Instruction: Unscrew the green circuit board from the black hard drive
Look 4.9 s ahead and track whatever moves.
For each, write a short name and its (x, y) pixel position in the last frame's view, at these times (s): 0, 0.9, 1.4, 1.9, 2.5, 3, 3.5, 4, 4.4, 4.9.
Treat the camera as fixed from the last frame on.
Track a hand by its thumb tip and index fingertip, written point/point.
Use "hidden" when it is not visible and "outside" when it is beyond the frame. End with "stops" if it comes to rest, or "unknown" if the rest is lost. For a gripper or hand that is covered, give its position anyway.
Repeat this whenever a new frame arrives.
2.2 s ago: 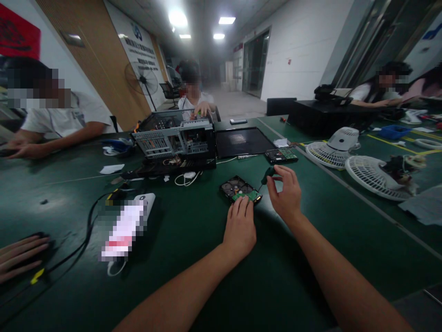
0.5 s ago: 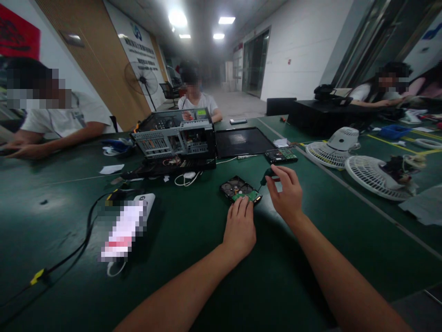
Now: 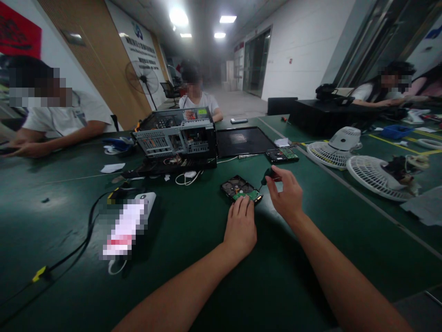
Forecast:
green-handled screwdriver: (267, 177) (269, 177) (268, 178) (268, 178) (267, 177) (270, 178) (271, 180) (285, 184) (274, 190) (268, 200)
left hand: (249, 220)/(254, 200) (250, 220)/(254, 200) (250, 220)/(253, 200) (250, 221)/(254, 200) (250, 220)/(254, 200) (250, 220)/(253, 200) (250, 221)/(253, 200) (249, 219)/(251, 200) (252, 216)/(241, 194) (255, 217)/(239, 193)
right hand: (269, 179)/(271, 167) (271, 179)/(275, 170) (269, 179)/(276, 169) (268, 179)/(276, 169) (269, 179)/(275, 170) (268, 179)/(275, 164) (263, 180)/(272, 174) (278, 185)/(278, 185) (264, 195)/(262, 190) (259, 207)/(257, 208)

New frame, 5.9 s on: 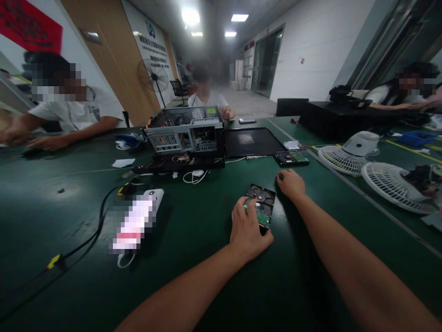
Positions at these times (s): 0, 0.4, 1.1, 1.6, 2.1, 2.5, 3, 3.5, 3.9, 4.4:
black hard drive with green circuit board: (258, 207) (259, 208) (270, 210) (266, 204) (265, 206) (264, 205) (265, 205) (265, 205) (265, 205) (270, 204)
green-handled screwdriver: (281, 176) (285, 175) (297, 185) (281, 193) (271, 195) (269, 195) (272, 197) (272, 198) (274, 196) (295, 183)
right hand: (278, 175)/(279, 175) (282, 173)/(284, 174) (291, 183)/(291, 182) (274, 192)/(272, 192) (269, 195)/(266, 194) (267, 195)/(265, 195) (267, 195)/(266, 197) (269, 198)/(266, 197) (270, 195)/(267, 193) (289, 180)/(290, 176)

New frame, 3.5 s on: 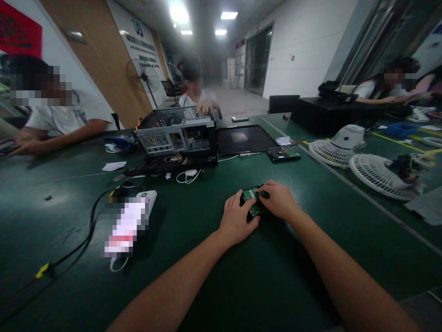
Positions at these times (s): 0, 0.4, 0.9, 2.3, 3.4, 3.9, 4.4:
green-handled screwdriver: (264, 194) (266, 191) (285, 177) (273, 175) stops
right hand: (261, 194)/(258, 193) (262, 191)/(259, 189) (279, 175)/(281, 171) (270, 177)/(274, 167) (271, 177)/(275, 167) (271, 176)/(275, 166) (270, 178)/(272, 168)

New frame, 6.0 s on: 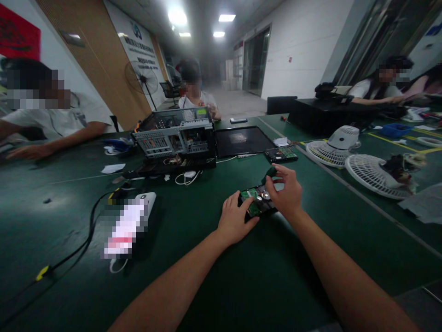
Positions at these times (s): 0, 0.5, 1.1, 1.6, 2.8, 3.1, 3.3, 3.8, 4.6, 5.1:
left hand: (256, 218)/(252, 198) (256, 218)/(252, 198) (257, 218)/(252, 198) (257, 218)/(252, 198) (256, 218)/(252, 198) (257, 218)/(252, 198) (257, 214)/(253, 198) (252, 209)/(250, 196) (245, 204)/(242, 196) (246, 205)/(242, 196)
right hand: (267, 178)/(275, 167) (270, 178)/(274, 168) (265, 179)/(269, 167) (275, 173)/(268, 172) (269, 174)/(264, 176) (280, 168)/(268, 173) (275, 171)/(265, 171) (275, 171)/(266, 173) (270, 174)/(262, 173) (276, 170)/(266, 172)

